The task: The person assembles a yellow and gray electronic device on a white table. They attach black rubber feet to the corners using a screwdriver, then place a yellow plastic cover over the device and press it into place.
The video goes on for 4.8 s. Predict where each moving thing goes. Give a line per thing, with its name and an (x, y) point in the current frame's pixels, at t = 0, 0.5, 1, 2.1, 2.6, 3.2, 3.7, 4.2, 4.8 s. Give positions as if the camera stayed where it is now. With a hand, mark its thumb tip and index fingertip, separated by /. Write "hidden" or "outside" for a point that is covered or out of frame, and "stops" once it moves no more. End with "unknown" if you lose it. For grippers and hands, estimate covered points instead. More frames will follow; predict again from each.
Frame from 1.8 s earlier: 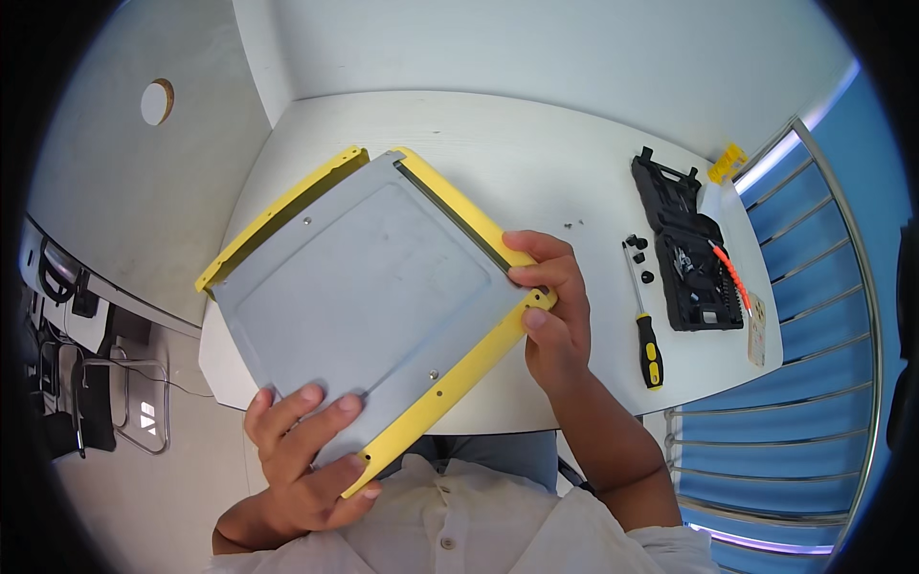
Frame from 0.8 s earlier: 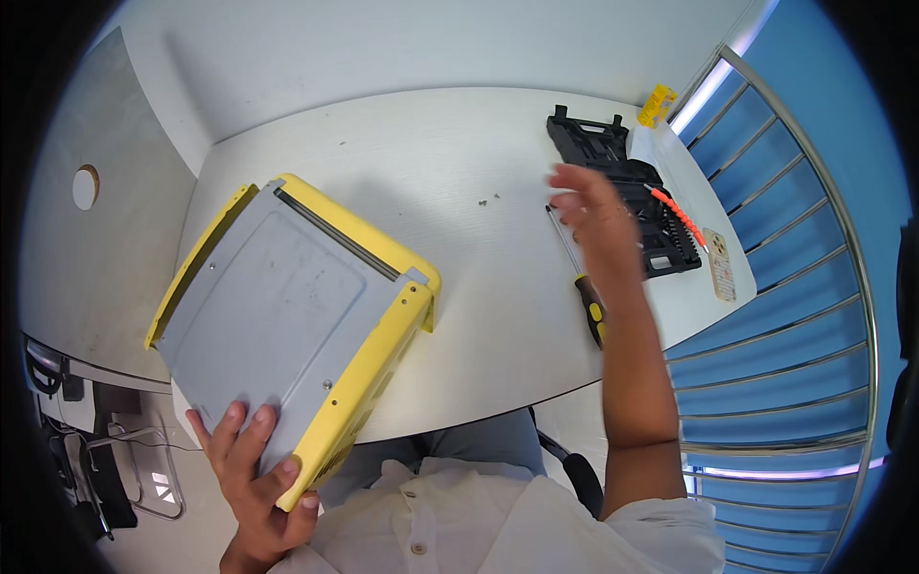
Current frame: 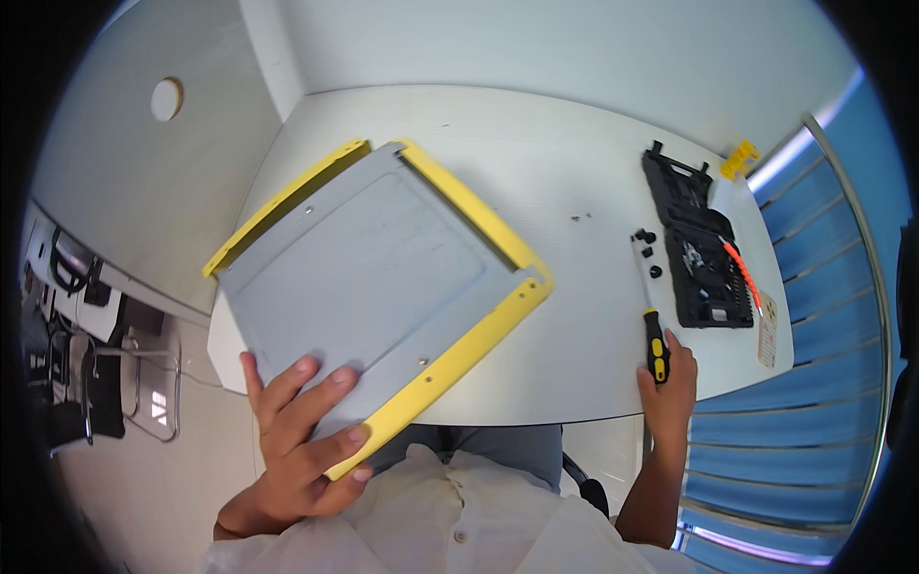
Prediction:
yellow and gray metal appliance: (368, 290) (368, 295) (367, 293) (368, 295) (348, 293) (333, 299) (330, 307) (337, 311) (340, 307)
left hand: (365, 464)/(354, 437) (372, 459)/(364, 434) (374, 457)/(368, 432) (371, 458)/(365, 433) (387, 455)/(383, 432) (406, 447)/(389, 438) (401, 445)/(374, 450) (387, 449)/(368, 444) (393, 454)/(371, 444)
right hand: (644, 374)/(670, 331) (655, 374)/(673, 333) (652, 372)/(676, 336) (681, 353)/(708, 319) (358, 155)/(344, 120) (332, 169)/(340, 163) (326, 165)/(351, 167) (331, 166)/(362, 159) (344, 171)/(370, 161)

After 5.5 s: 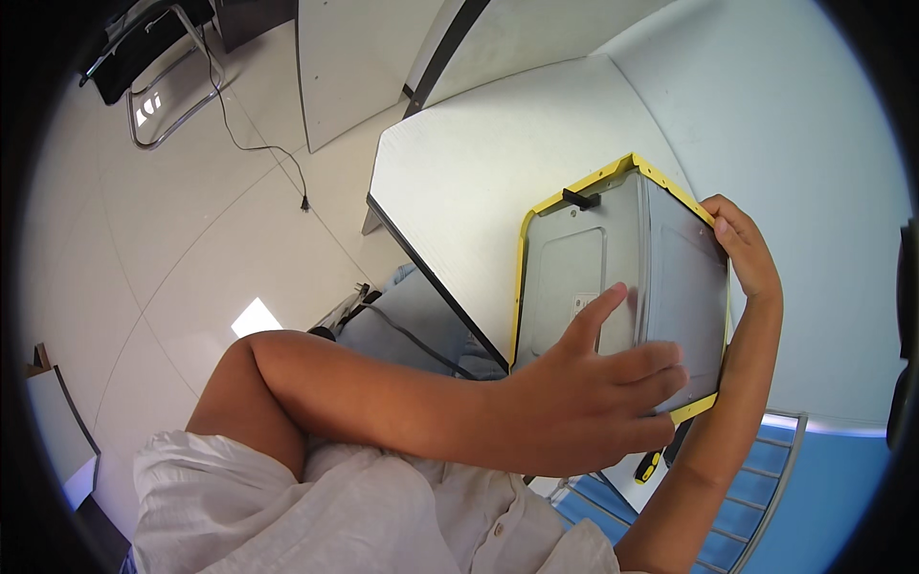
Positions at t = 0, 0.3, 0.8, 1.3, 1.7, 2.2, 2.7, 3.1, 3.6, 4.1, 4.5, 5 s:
yellow and gray metal appliance: (627, 290) (623, 290) (620, 297) (620, 295) (620, 296) (623, 284) (653, 297) (650, 297) (634, 301) (649, 306) (681, 323) (684, 326)
left hand: (634, 434)/(641, 431) (627, 449)/(633, 426) (640, 400)/(647, 417) (627, 379)/(632, 405) (619, 374)/(644, 409) (640, 461)/(656, 426) (606, 433)/(627, 420) (588, 408)/(612, 389) (598, 389)/(605, 366) (596, 386)/(606, 367) (598, 402)/(613, 379) (607, 409)/(625, 391)
right hand: (711, 214)/(701, 222) (712, 211)/(702, 222) (716, 201)/(704, 223) (718, 199)/(703, 221) (719, 200)/(707, 222) (717, 204)/(702, 222) (706, 207)/(694, 221) (675, 187)/(665, 194) (655, 197)/(656, 204) (724, 202)/(699, 165) (791, 349)/(777, 303) (690, 392)/(715, 349)

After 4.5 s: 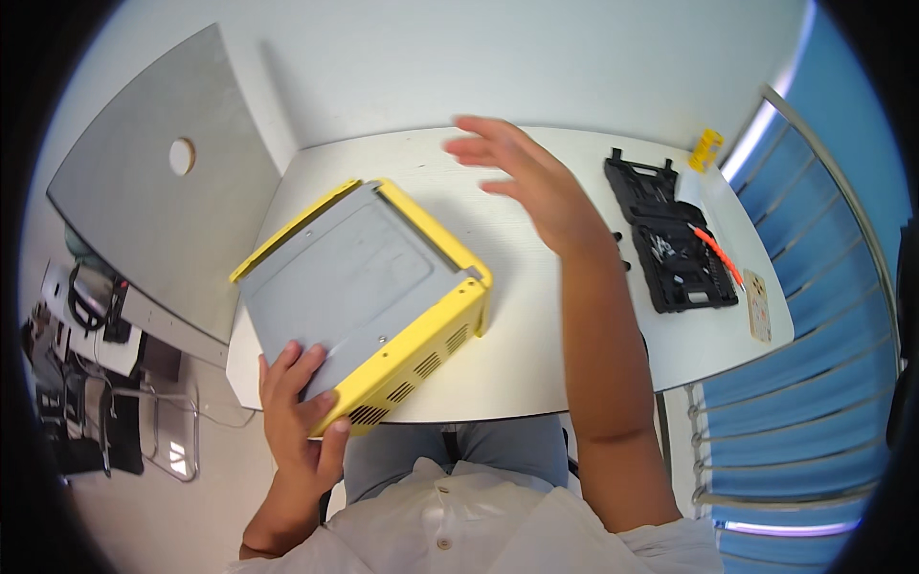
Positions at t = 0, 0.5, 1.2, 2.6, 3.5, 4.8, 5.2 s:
left hand: (341, 415)/(326, 396) (352, 414)/(339, 395) (359, 416)/(344, 396) (386, 444)/(322, 377) (361, 422)/(338, 390) (350, 442)/(327, 389) (341, 434)/(327, 382)
right hand: (495, 132)/(460, 128) (473, 303)/(469, 237) (488, 291)/(471, 245) (521, 300)/(498, 247) (504, 291)/(497, 244) (484, 306)/(475, 257) (479, 306)/(470, 261)

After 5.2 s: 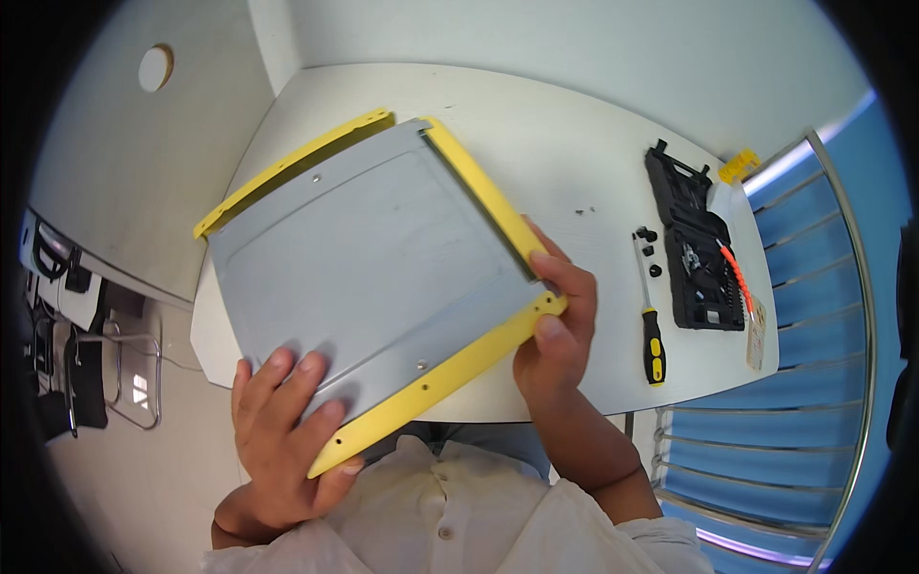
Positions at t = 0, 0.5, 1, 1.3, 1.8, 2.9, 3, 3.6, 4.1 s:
yellow and gray metal appliance: (376, 280) (372, 275) (368, 252) (377, 250) (370, 246) (362, 254) stops
black rubber foot: (655, 270) (655, 270) (655, 270) (655, 270) (655, 270) (655, 270) (655, 270) (655, 270) (676, 264)
left hand: (349, 460)/(330, 398) (349, 447)/(347, 405) (445, 412)/(443, 371) (461, 379)/(442, 344) (460, 384)/(453, 340) (274, 409)/(291, 374) (272, 410)/(287, 375) (258, 407)/(267, 370) (288, 405)/(301, 366)
right hand: (539, 318)/(532, 254) (522, 308)/(519, 252) (579, 197)/(547, 178) (570, 157)/(534, 143) (567, 160)/(530, 144) (565, 320)/(516, 275) (572, 312)/(523, 265) (662, 277)/(657, 257) (675, 279)/(681, 263)

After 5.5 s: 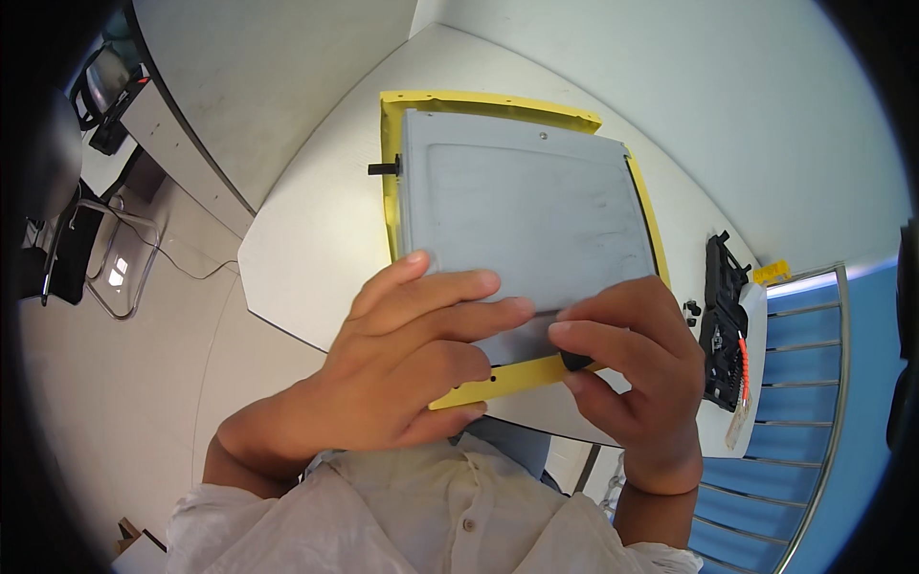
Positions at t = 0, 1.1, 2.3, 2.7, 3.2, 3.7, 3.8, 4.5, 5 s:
yellow and gray metal appliance: (517, 241) (521, 245) (516, 240) (514, 240) (541, 242) (556, 241) (553, 242) (555, 240) (540, 238)
black rubber foot: (576, 356) (545, 392) (555, 397) (574, 379) (679, 341) (667, 336) (666, 337) (669, 329) (673, 328)
left hand: (481, 396)/(461, 373) (513, 418)/(490, 367) (503, 430)/(505, 340) (502, 435)/(497, 350) (472, 426)/(470, 344) (435, 421)/(486, 407) (430, 414)/(490, 405) (438, 419)/(487, 402) (444, 413)/(503, 398)
right hand: (570, 370)/(555, 327) (517, 406)/(554, 379) (536, 404)/(566, 385) (554, 391)/(580, 371) (664, 347)/(694, 323) (662, 347)/(684, 319) (660, 348)/(683, 320) (660, 337)/(679, 316) (660, 336)/(673, 320)

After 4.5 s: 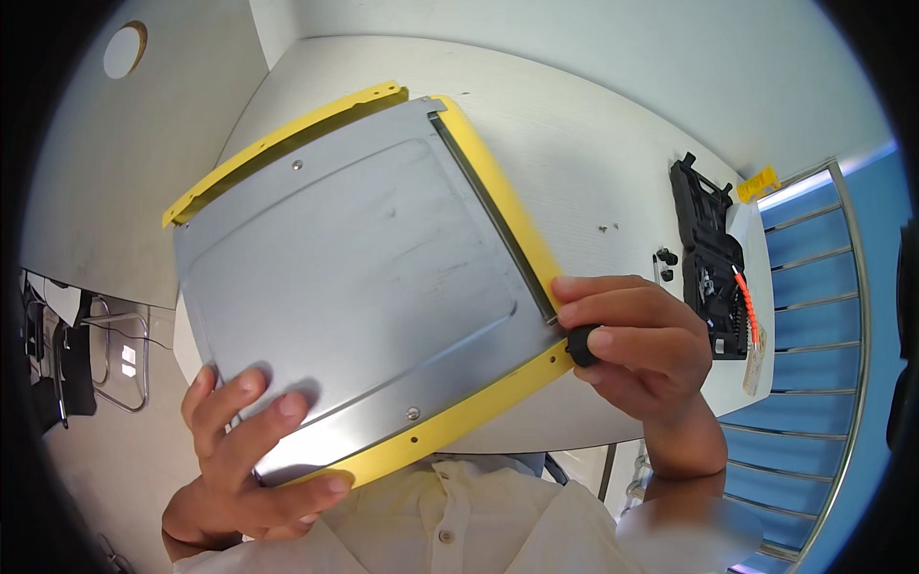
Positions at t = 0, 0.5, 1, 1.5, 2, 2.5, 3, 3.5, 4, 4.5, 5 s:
black and yellow screwdriver: (656, 270) (656, 270) (656, 270) (656, 270) (656, 270) (783, 409) (858, 239) (832, 212) (845, 230) (865, 248) hidden
black rubber foot: (583, 344) (585, 344) (582, 341) (566, 338) (549, 328) (536, 320) (559, 325) (563, 331) stops
small silver screw: hidden hidden hidden (572, 335) (555, 325) (542, 318) (566, 324) hidden hidden hidden (650, 314)
left hand: (314, 494)/(344, 479) (327, 483)/(353, 477) (327, 479)/(351, 476) (310, 496)/(332, 460) unknown
right hand: (568, 362)/(581, 336) (571, 358)/(571, 346) (575, 350)/(575, 342) (555, 361)/(602, 322) (651, 385)/(683, 352) (783, 401)/(790, 374) unknown

